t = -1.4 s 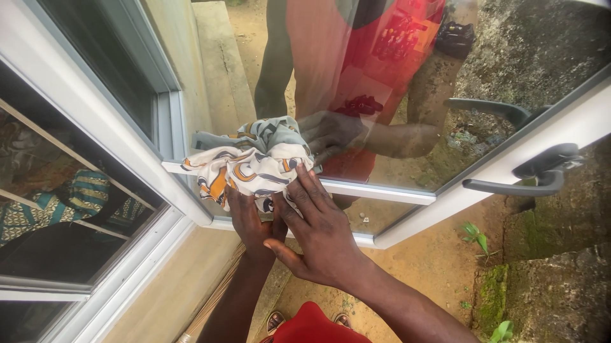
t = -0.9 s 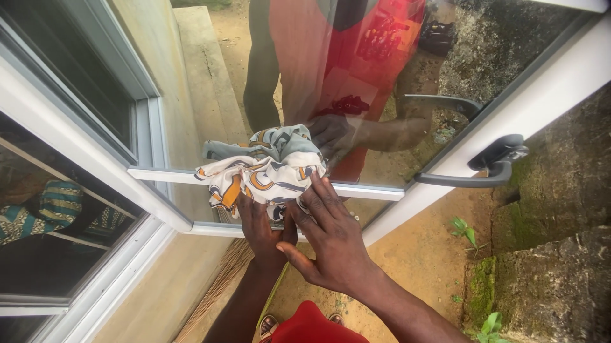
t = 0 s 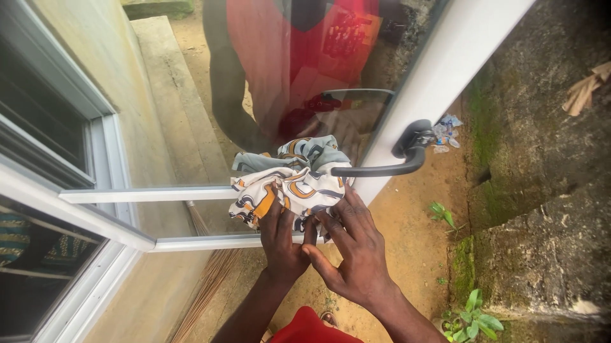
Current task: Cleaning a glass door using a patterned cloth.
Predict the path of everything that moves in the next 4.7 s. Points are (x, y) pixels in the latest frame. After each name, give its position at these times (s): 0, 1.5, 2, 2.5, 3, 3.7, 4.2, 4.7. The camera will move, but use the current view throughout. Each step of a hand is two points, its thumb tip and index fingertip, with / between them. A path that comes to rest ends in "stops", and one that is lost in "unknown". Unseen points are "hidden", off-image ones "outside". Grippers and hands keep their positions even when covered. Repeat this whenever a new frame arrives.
white cloth with orange and navy pattern: (288, 192) (320, 159) (295, 144) (266, 107) (261, 68) (255, 25) (215, 17) (146, 17)
left hand: (312, 219)/(294, 199) (340, 196)/(325, 173) (334, 179)/(315, 151) (315, 149)/(297, 125) (322, 123)/(302, 79) (314, 89)/(299, 20) (274, 85)/(245, 15) (224, 83)/(174, 10)
right hand: (305, 247)/(320, 213) (338, 248)/(359, 191) (327, 241)/(341, 195) (346, 237)/(358, 191) (310, 248)/(323, 180) (283, 148)/(329, 38) (243, 126)/(286, 34) (191, 129)/(215, 30)

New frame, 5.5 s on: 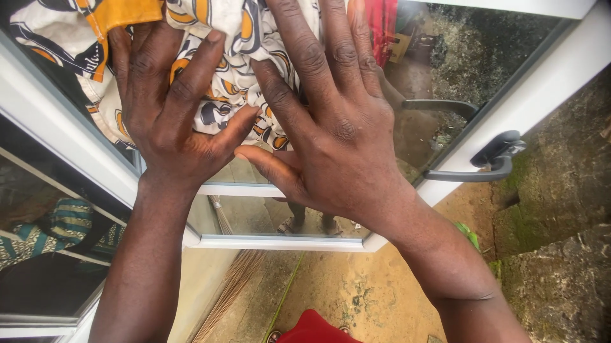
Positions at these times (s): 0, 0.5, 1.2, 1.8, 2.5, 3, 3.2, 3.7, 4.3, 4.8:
white cloth with orange and navy pattern: (186, 62) (91, 70) outside outside (4, 145) (85, 195) (118, 199) (185, 210) (300, 210) (356, 215)
left hand: (259, 109)/(218, 45) (196, 107)/(132, 43) (104, 121)/(7, 40) (74, 128)/outside (111, 174)/(33, 161) (152, 223)/(110, 215) (172, 227)/(136, 216) (228, 238)/(200, 219) (332, 225)/(305, 212) (377, 236)/(349, 217)
right hand: (237, 148)/(265, 69) (177, 139)/(174, 54) (71, 134)/(43, 46) (16, 147)/(5, 69) (37, 210)/(49, 148) (105, 259)/(105, 209) (131, 259)/(129, 216) (209, 265)/(202, 217) (320, 275)/(320, 224) (368, 275)/(375, 225)

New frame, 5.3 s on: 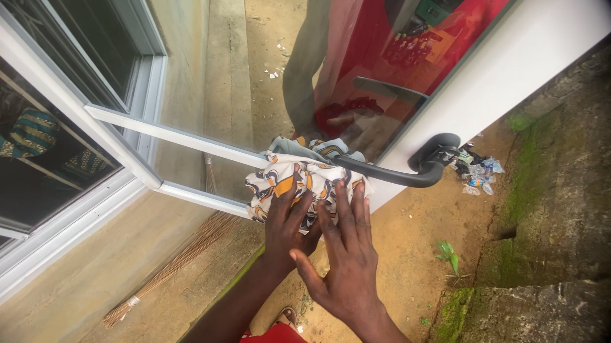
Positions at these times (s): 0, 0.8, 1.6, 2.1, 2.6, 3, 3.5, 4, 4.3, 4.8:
white cloth with orange and navy pattern: (305, 186) (299, 122) outside outside outside outside outside outside outside outside
left hand: (323, 215)/(309, 192) (310, 161)/(313, 129) (323, 55)/outside (330, 12)/outside outside outside outside outside (59, 12)/outside (93, 71)/(25, 31)
right hand: (295, 250)/(322, 204) (300, 242)/(310, 217) (263, 138)/(337, 51) (298, 47)/outside (201, 39)/outside (133, 24)/outside outside outside outside outside/(39, 38)

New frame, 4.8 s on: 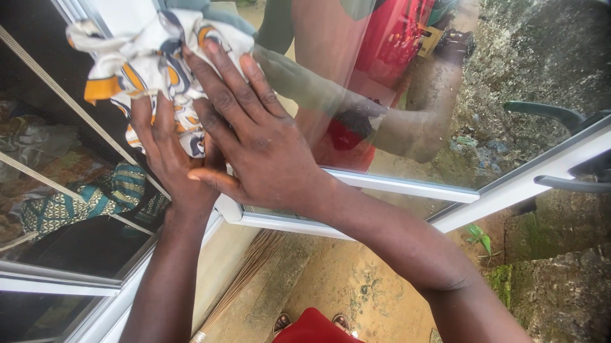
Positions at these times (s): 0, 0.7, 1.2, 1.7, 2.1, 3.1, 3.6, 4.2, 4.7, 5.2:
white cloth with orange and navy pattern: (162, 76) (206, 155) (254, 179) (314, 190) (379, 202) (484, 208) (493, 183) (532, 123) (602, 71) (608, 52)
left hand: (219, 126)/(166, 99) (243, 189)/(210, 168) (281, 213)/(252, 192) (332, 223)/(312, 202) (388, 232)/(376, 209) (499, 260)/(501, 216) (512, 221)/(519, 184) (525, 166)/(557, 131) (588, 130)/outside (595, 111)/outside
right hand: (184, 176)/(205, 106) (218, 219)/(229, 162) (260, 236)/(269, 189) (324, 243)/(335, 203) (382, 253)/(401, 218) (484, 267)/(514, 234) (597, 274)/(579, 241) (580, 261)/(593, 188) (604, 211)/outside outside

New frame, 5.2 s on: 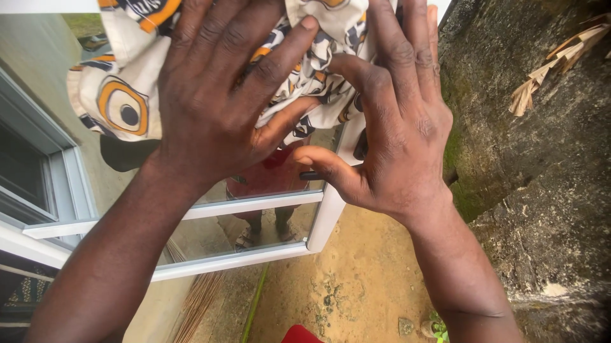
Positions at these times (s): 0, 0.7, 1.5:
white cloth with orange and navy pattern: (243, 57) (148, 63) (29, 75)
left hand: (298, 108)/(307, 28) (201, 99)/(179, 23) (72, 111)/(2, 42)
right hand: (288, 151)/(343, 59) (204, 153)/(233, 1) (78, 174)/(41, 18)

